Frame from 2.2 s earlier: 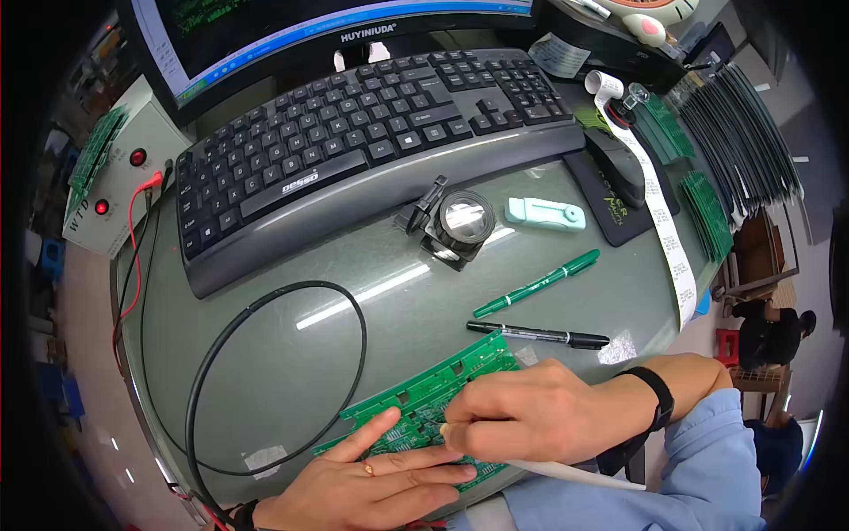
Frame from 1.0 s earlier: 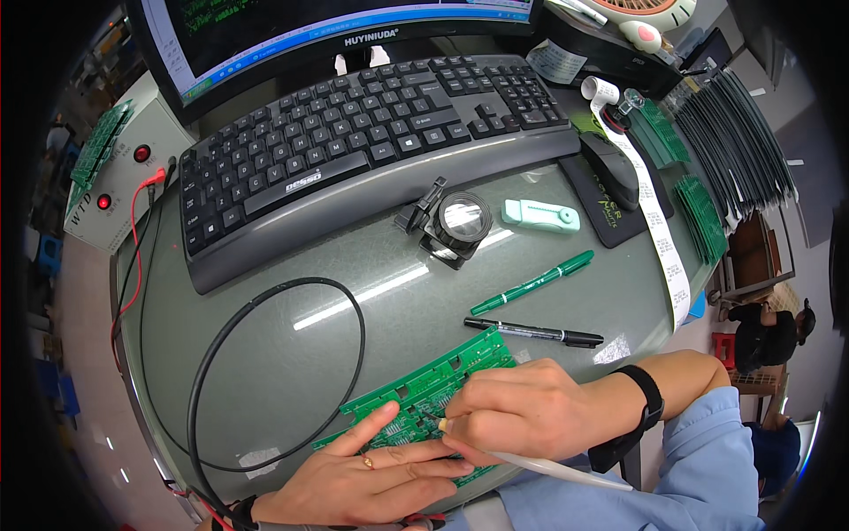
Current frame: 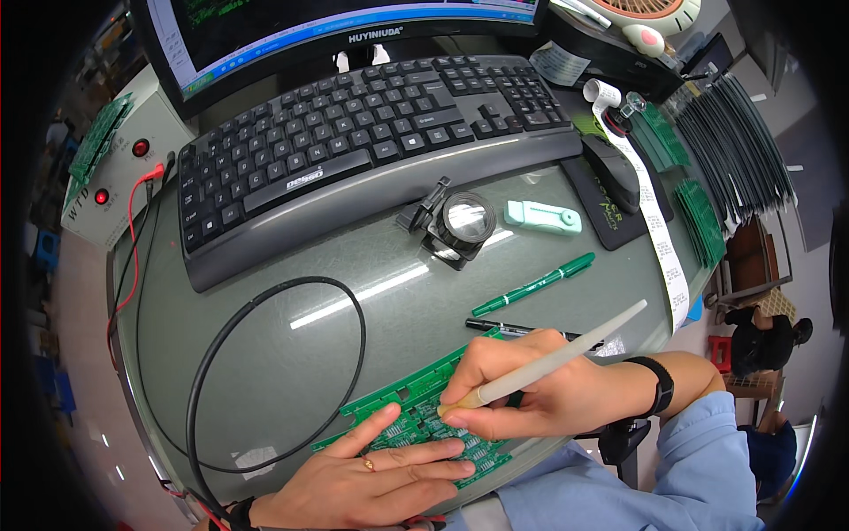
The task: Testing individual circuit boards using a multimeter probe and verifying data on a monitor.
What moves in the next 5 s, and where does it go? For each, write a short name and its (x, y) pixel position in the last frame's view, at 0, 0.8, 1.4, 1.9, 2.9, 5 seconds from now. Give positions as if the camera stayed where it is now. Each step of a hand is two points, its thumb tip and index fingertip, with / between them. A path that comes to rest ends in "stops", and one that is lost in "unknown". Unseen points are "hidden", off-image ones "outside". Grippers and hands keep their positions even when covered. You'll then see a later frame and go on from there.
white craft knife with yellow grip: (544, 365) (542, 361) (545, 368) (543, 452) (541, 455) (542, 445)
right hand: (458, 427)/(457, 409) (462, 426)/(450, 409) (464, 430)/(456, 412) (482, 437)/(481, 427) (478, 433)/(473, 424) (460, 437)/(472, 423)

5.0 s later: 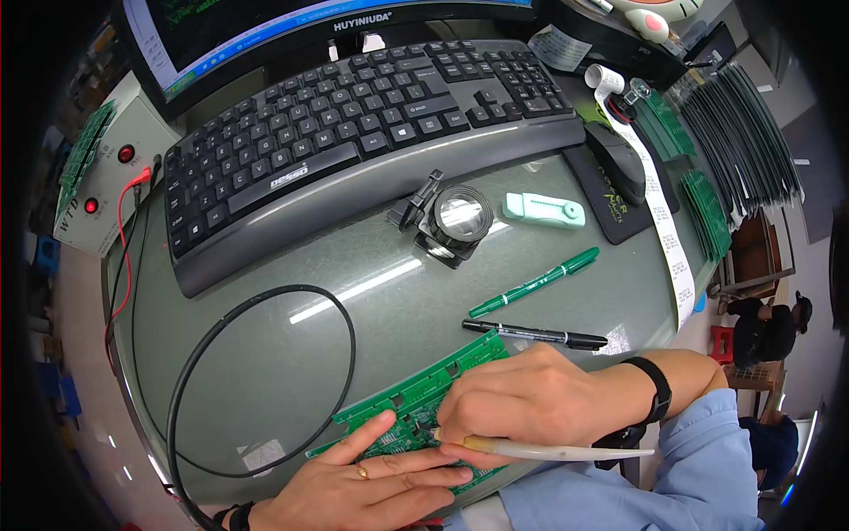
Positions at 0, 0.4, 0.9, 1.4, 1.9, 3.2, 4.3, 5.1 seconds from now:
right hand: (457, 443)/(469, 430) (456, 439)/(470, 429) (455, 435)/(469, 426) (464, 448)/(477, 431) (466, 443)/(479, 429) (483, 451)/(466, 443) (479, 446)/(471, 431) (462, 441)/(478, 431)

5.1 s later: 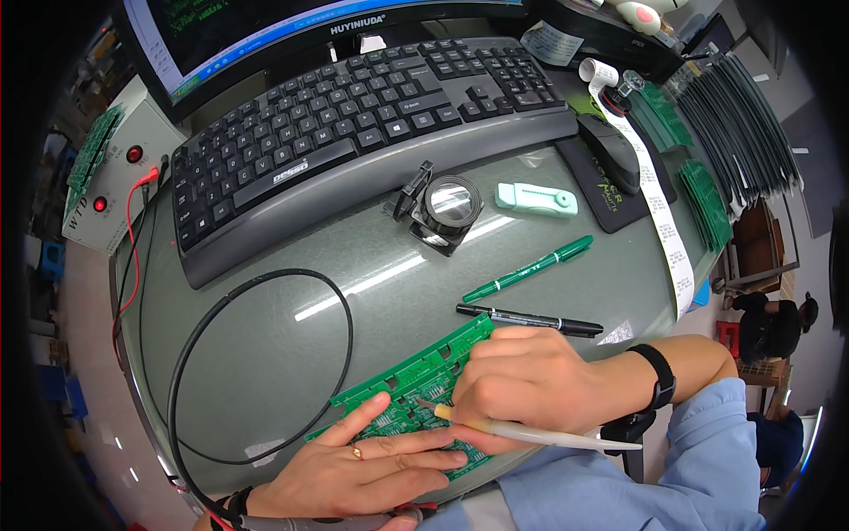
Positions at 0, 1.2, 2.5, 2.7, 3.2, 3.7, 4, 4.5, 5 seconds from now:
right hand: (457, 426)/(472, 414) (466, 426)/(465, 421) (464, 426)/(467, 421) (472, 426)/(477, 417) (474, 440)/(476, 429) (473, 427)/(480, 416) (463, 426)/(459, 420) (473, 432)/(459, 423) (471, 434)/(459, 423)

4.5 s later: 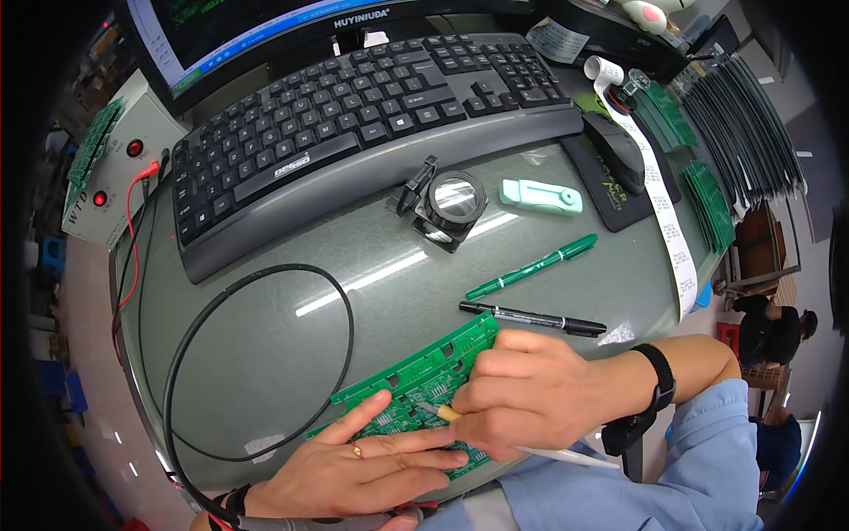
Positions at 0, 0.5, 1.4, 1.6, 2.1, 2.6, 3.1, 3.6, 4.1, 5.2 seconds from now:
white craft knife with yellow grip: (528, 449) (524, 449) (576, 268) (607, 262) (549, 324) (581, 379) (502, 382) (502, 383) (498, 384) (492, 381)
green marker pen: (532, 267) (532, 267) (531, 268) (534, 261) (428, 375) (577, 305) (537, 378) (537, 385) stops
small green marker cap: (482, 289) (482, 289) (480, 287) (480, 277) (358, 415) (348, 449) (335, 389) (343, 391) (339, 393) (334, 394)
red test probe: hidden hidden (284, 511) (222, 431) (277, 463) (268, 489) (262, 424) stops
gray test probe with black cable: (318, 524) (319, 523) (237, 484) (189, 388) (272, 428) (226, 435) (242, 369) stops
left hand: (429, 521)/(445, 494) (432, 524)/(445, 492) (365, 515)/(419, 469) (231, 385)/(309, 391) (340, 432)/(366, 457) (311, 467)/(348, 488) (298, 382)/(328, 438) (304, 381)/(333, 437) (303, 381)/(330, 437) (298, 379)/(325, 438)
right hand: (474, 431)/(460, 422) (472, 433)/(461, 422) (564, 267)/(561, 256) (577, 268)/(576, 254) (490, 369)/(459, 342) (455, 451)/(455, 398) (434, 413)/(457, 385) (435, 408)/(456, 393) (434, 413)/(459, 388) (431, 412)/(459, 385)

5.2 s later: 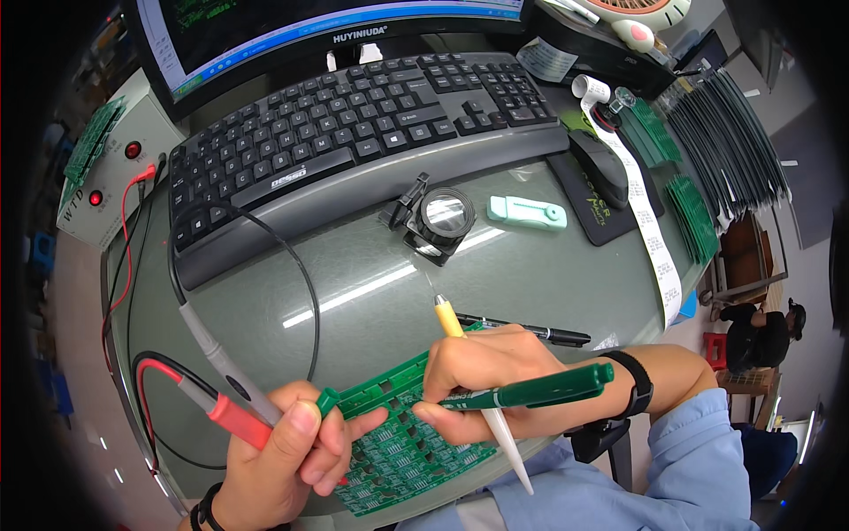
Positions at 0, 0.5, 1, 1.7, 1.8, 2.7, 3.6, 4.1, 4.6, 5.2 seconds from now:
white craft knife with yellow grip: (480, 388) (531, 352) (493, 424) (499, 405) (501, 414) (507, 357) (505, 359) (476, 374) (520, 144) (517, 155)
green marker pen: (520, 393) (502, 299) (451, 326) (472, 282) stops
small green marker cap: (326, 401) (343, 415) (357, 416) (412, 276) stops
red test probe: (256, 433) (263, 471) (287, 505) (338, 495) (358, 489) (297, 414) (307, 432) (334, 441) (217, 401) (258, 491)
gray test probe with black cable: (233, 378) (238, 410) (262, 450) (376, 408) (429, 378) (501, 327) (511, 328) (461, 329) (165, 337) (202, 427)
left hand: (293, 385)/(318, 444) (321, 424)/(345, 459) (340, 448)/(366, 465) (379, 452)/(389, 470) (397, 434)/(413, 447) (358, 406)/(322, 373) (368, 418)/(323, 387) (388, 425)/(369, 324) (193, 320)/(228, 367) (252, 430)/(303, 437)
right hand: (422, 419)/(448, 392) (434, 374)/(444, 354) (396, 466)/(402, 425) (423, 435)/(399, 385) (399, 442)/(371, 423) (435, 377)/(457, 348) (432, 380)/(455, 354) (401, 396)/(408, 344) (504, 125)/(503, 119) (502, 135)/(509, 132)

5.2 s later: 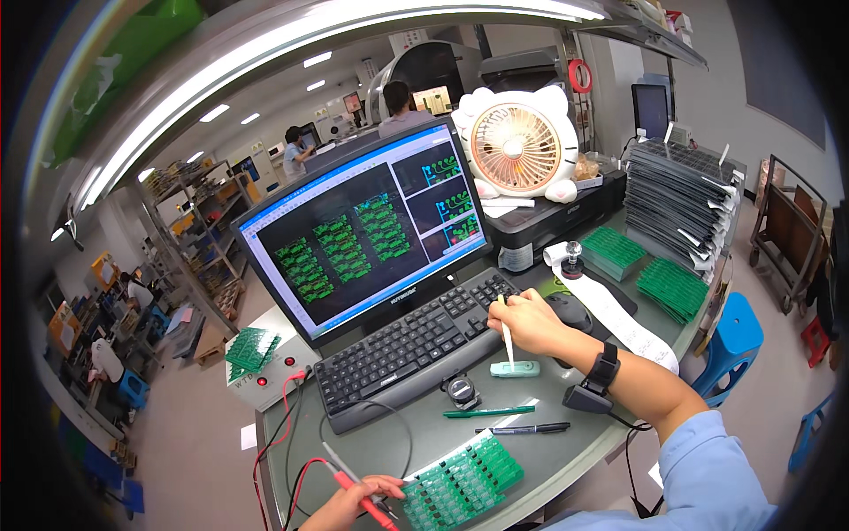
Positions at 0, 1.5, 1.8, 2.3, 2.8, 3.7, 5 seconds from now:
white craft knife with yellow grip: (507, 335) (670, 295) (670, 372) (672, 326) (667, 325) (672, 324) (689, 316)
red test probe: (367, 504) (365, 460) (457, 442) stops
gray test probe with black cable: (348, 471) (366, 450) (429, 443) stops
green circuit board panel: (460, 483) (666, 283) (674, 282) stops
left hand: (372, 479)/(399, 492) (349, 466)/(335, 472) (525, 461)/(520, 453) (646, 395)/(638, 359) (647, 397)/(638, 357) (645, 401)/(639, 358) outside
right hand: (493, 328)/(499, 323) (655, 300)/(668, 288) (650, 369)/(646, 355) (647, 338)/(646, 338) (641, 338)/(647, 336) (648, 335)/(651, 332) (665, 308)/(666, 310)

